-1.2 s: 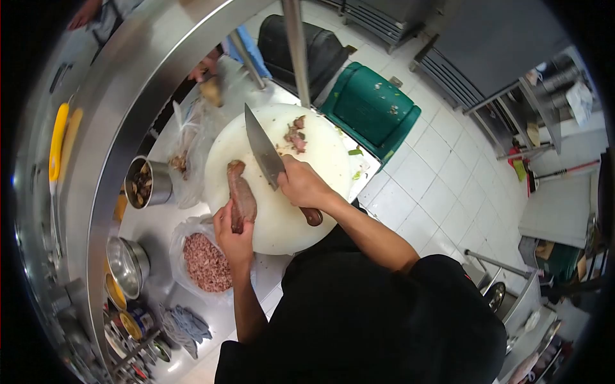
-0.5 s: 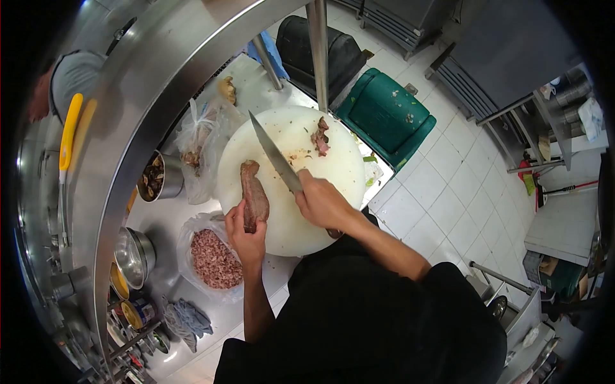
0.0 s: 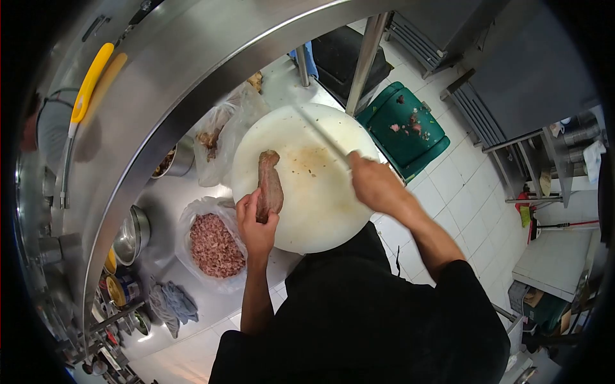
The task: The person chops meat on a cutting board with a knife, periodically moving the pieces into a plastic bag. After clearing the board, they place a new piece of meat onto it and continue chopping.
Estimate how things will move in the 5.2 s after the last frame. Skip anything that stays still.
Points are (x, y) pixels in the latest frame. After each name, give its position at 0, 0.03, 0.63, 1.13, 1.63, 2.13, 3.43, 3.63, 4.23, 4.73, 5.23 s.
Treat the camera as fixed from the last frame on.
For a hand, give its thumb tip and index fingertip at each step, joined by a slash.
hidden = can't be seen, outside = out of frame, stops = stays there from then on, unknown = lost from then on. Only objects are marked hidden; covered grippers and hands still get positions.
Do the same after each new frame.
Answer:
large chef's knife: (336, 151) (324, 154) (340, 163) (349, 155) (366, 163) (361, 163) (340, 183) (332, 177) (302, 188) (289, 177) (312, 192)
long piece of cooked meat: (270, 186) (271, 186) (283, 188) (291, 178) (294, 166) (279, 201) (283, 195) (280, 193) stops
left hand: (270, 212)/(258, 190) (270, 212)/(258, 190) (269, 212)/(267, 197) (281, 190)/(291, 173) (282, 175)/(290, 157) (270, 216)/(268, 202) (280, 209)/(283, 190) (298, 210)/(299, 197) (301, 205)/(304, 196) stops
right hand: (355, 176)/(357, 165) (346, 182)/(347, 171) (360, 185)/(363, 174) (367, 179)/(371, 171) (380, 187)/(383, 180) (374, 186)/(376, 177) (360, 200)/(366, 194) (361, 202)/(362, 195) (343, 211)/(343, 204) (323, 199)/(322, 191) (346, 215)/(348, 209)

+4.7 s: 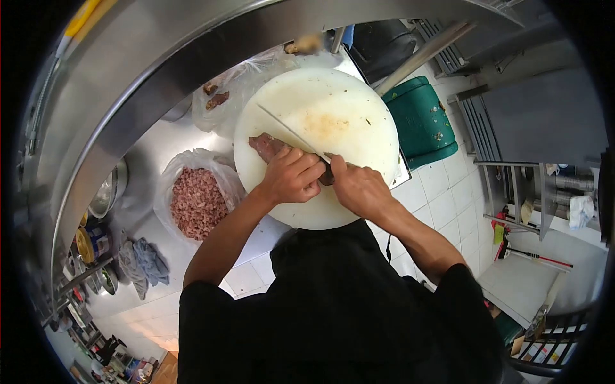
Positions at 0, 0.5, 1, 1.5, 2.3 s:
large chef's knife: (307, 145) (335, 168) (324, 147) (329, 163) (329, 165)
right hand: (341, 176)/(341, 168) (369, 201)/(371, 195) (346, 178)/(350, 167) (360, 195)/(361, 189) (361, 199)/(363, 186)

